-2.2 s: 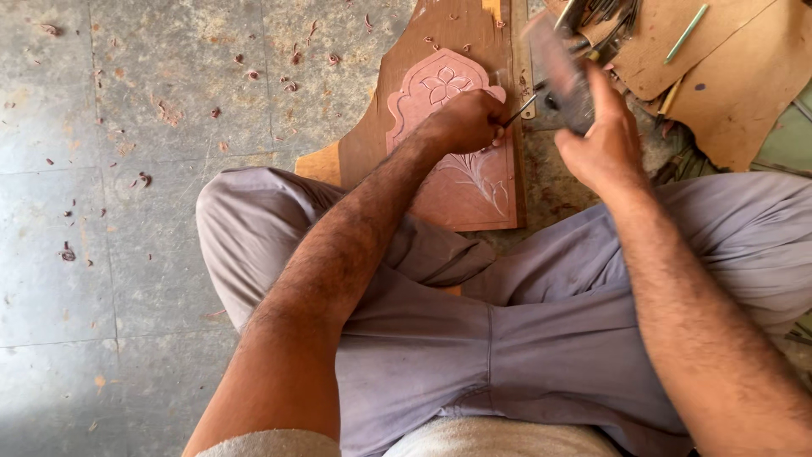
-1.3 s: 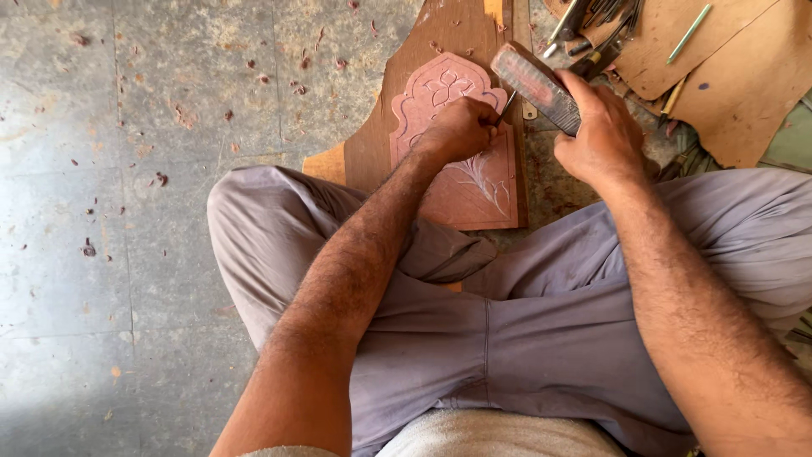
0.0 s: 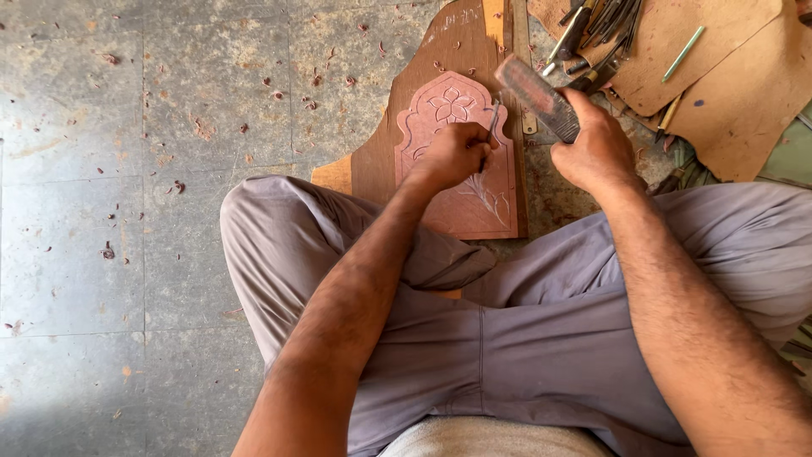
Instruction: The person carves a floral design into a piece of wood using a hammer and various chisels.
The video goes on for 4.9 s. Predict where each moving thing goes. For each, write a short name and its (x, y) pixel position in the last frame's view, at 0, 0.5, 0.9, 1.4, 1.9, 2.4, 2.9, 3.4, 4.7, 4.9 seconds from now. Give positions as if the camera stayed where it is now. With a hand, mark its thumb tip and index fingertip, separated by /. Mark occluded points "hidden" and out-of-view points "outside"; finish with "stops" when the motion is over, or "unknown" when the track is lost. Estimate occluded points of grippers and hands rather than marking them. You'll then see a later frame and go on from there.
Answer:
dark wooden bat-shaped mallet: (558, 117) (580, 50) (539, 71) (532, 81) (529, 82) (518, 81) (522, 73) (528, 70) (574, 68) (574, 72)
thin metal chisel: (490, 133) (447, 155) (459, 156) (465, 155) (465, 152) (461, 150) (462, 145) (467, 141) (478, 132) (481, 128)
left hand: (486, 146)/(491, 144) (456, 151)/(446, 147) (470, 150)/(465, 151) (475, 148)/(477, 143) (478, 148)/(480, 142) (477, 148)/(480, 143) (478, 146)/(482, 143) (482, 145)/(485, 142) (493, 148)/(495, 146) (493, 150)/(497, 147)
right hand: (562, 150)/(563, 91) (573, 71)/(577, 17) (526, 92)/(512, 47) (508, 102)/(485, 79) (513, 100)/(488, 76) (514, 90)/(484, 68) (519, 83)/(489, 56) (529, 96)/(503, 43) (552, 91)/(536, 50) (557, 90)/(540, 52)

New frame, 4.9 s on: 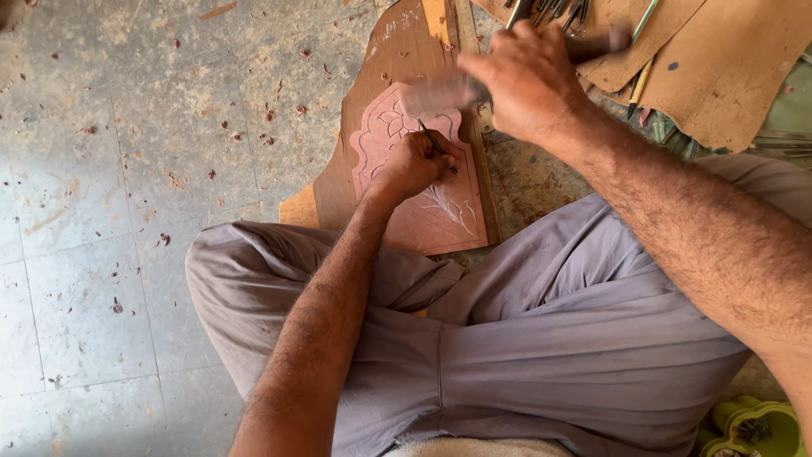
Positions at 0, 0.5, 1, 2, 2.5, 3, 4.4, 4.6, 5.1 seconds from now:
dark wooden bat-shaped mallet: (507, 74) (509, 86) (523, 85) (516, 100) (496, 90) (469, 123) (438, 134) (444, 133) (451, 124)
thin metal chisel: (434, 143) (440, 143) (335, 145) (445, 199) (338, 145) (374, 153) (389, 166) stops
left hand: (451, 163)/(454, 160) (453, 165)/(455, 161) (360, 149)/(363, 143) (446, 208)/(436, 204) (349, 144)/(353, 157) (379, 163)/(380, 153) (387, 173)/(391, 170) stops
right hand: (495, 95)/(466, 61) (503, 111)/(476, 71) (508, 114)/(502, 63) (500, 133)/(506, 80) (474, 126)/(490, 87) (443, 140)/(456, 129) (439, 153)/(401, 105) (435, 150)/(411, 99) (442, 142)/(417, 94)

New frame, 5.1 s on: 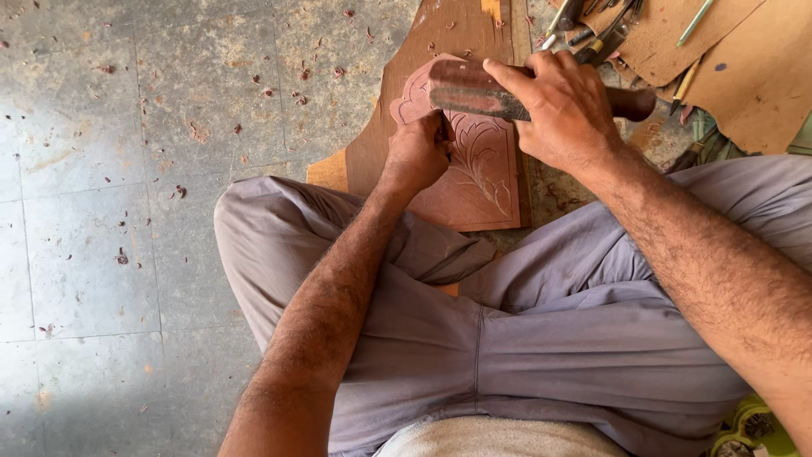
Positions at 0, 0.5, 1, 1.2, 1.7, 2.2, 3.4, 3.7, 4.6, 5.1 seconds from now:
dark wooden bat-shaped mallet: (528, 95) (520, 76) (494, 63) (491, 75) (515, 66) (516, 72) (516, 65) (509, 63) (520, 56) (523, 60)
thin metal chisel: (445, 133) (440, 127) (438, 135) (443, 155) (437, 154) (442, 148) (455, 143) (454, 138) (459, 135) (461, 137)
left hand: (446, 142)/(446, 137) (450, 142)/(448, 135) (458, 144)/(451, 142) (458, 154)/(452, 150) (451, 152)/(446, 149) (455, 144)/(452, 140) (465, 142)/(455, 139) (466, 138)/(459, 138) (470, 141)/(462, 135) (470, 139)/(465, 132)
right hand: (512, 114)/(499, 59) (511, 98)/(485, 49) (494, 79)/(450, 57) (492, 91)/(446, 70) (527, 84)/(475, 51) (519, 91)/(474, 56) (492, 83)/(460, 66) (500, 73)/(458, 60) (513, 73)/(476, 42) (511, 77)/(481, 49)

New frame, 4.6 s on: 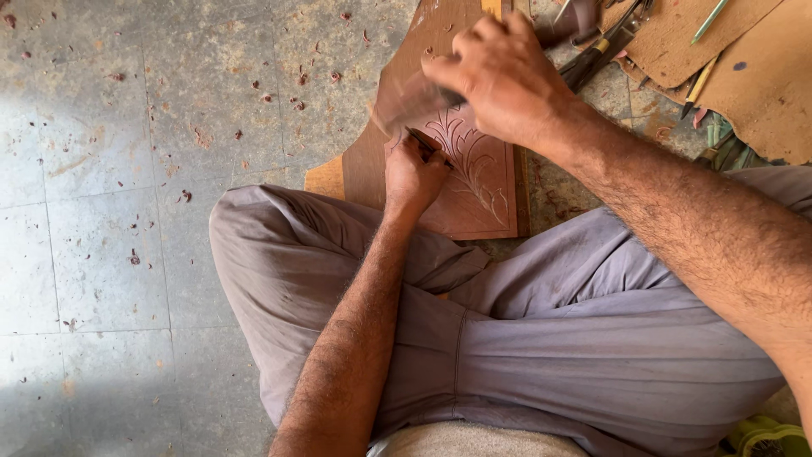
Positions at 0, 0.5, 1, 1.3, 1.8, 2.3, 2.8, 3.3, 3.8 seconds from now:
dark wooden bat-shaped mallet: (475, 71) (482, 74) (485, 72) (486, 73) (495, 74) (507, 73) (490, 58) (481, 70) (535, 67)
thin metal chisel: (428, 149) (430, 151) (431, 148) (435, 148) (438, 148) (410, 141) (434, 146) (440, 143) (408, 132)
left hand: (438, 155)/(431, 149) (439, 153)/(435, 145) (441, 153)/(440, 148) (446, 155)/(442, 149) (449, 155)/(447, 150) (434, 148)/(428, 138) (448, 154)/(444, 147) (454, 156)/(450, 150) (429, 149)/(428, 141)
right hand: (470, 88)/(427, 59) (472, 92)/(437, 65) (479, 94)/(443, 62) (482, 97)/(444, 62) (488, 97)/(453, 59) (508, 101)/(474, 53) (484, 87)/(460, 29) (485, 92)/(443, 55) (524, 101)/(503, 54)

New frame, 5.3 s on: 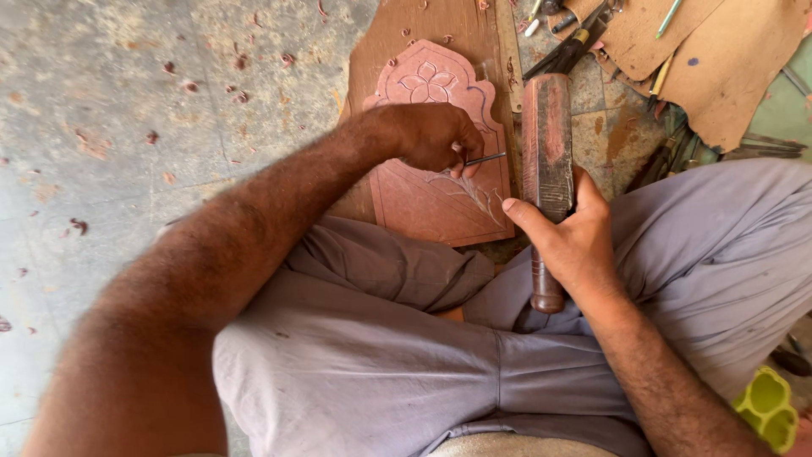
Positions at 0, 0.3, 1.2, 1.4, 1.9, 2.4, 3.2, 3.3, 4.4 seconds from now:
dark wooden bat-shaped mallet: (549, 184) (581, 170) (531, 183) (531, 188) (532, 185) (524, 163) (515, 117) (504, 132) (504, 95)
thin metal chisel: (476, 161) (469, 168) (474, 153) (473, 151) (471, 144) (463, 131) (445, 124) (441, 128) (424, 110)
left hand: (453, 166)/(466, 177) (453, 183)/(461, 183) (446, 153)/(456, 167) (445, 155)/(455, 165) (449, 153)/(457, 157) (448, 146)/(455, 143) (427, 143)/(436, 139) (424, 142)/(435, 137) (417, 135)/(423, 129)
right hand: (511, 203)/(538, 170) (517, 202)/(596, 145) (505, 211)/(557, 132) (503, 213)/(553, 139) (505, 208)/(558, 134) (506, 188)/(548, 108) (502, 154)/(513, 71) (503, 159)/(508, 78) (495, 137)/(499, 55)

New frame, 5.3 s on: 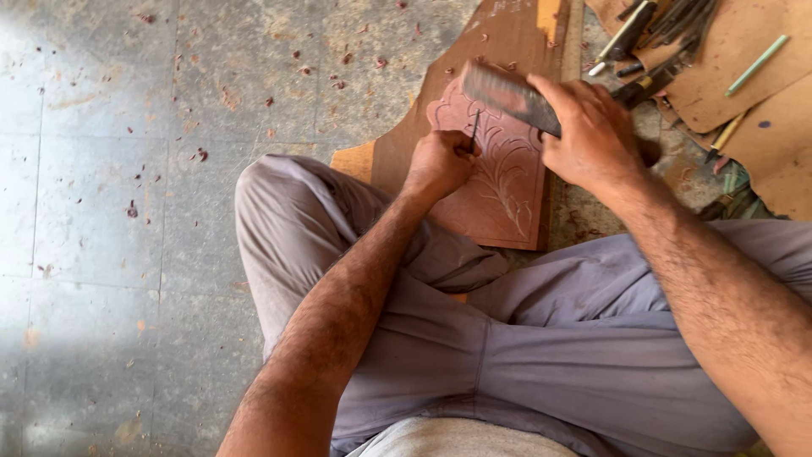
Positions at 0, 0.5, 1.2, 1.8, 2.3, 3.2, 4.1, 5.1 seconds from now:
dark wooden bat-shaped mallet: (548, 112) (545, 112) (553, 117) (567, 111) (618, 78) (562, 226) (566, 215) (584, 206)
thin metal chisel: (473, 137) (465, 142) (443, 148) (485, 183) (468, 162) (470, 198) (471, 193) (478, 193)
left hand: (470, 157)/(473, 151) (466, 158)/(471, 151) (454, 159)/(455, 153) (474, 192)/(471, 192) (467, 173)/(463, 173) (471, 215)/(491, 188) (472, 210)/(487, 181) (475, 199)/(495, 182)
right hand: (547, 140)/(541, 75) (543, 133)/(528, 77) (550, 139)/(542, 86) (565, 142)/(579, 80) (588, 106)/(616, 66) (574, 245)/(538, 212) (578, 224)/(534, 193) (595, 213)/(549, 184)

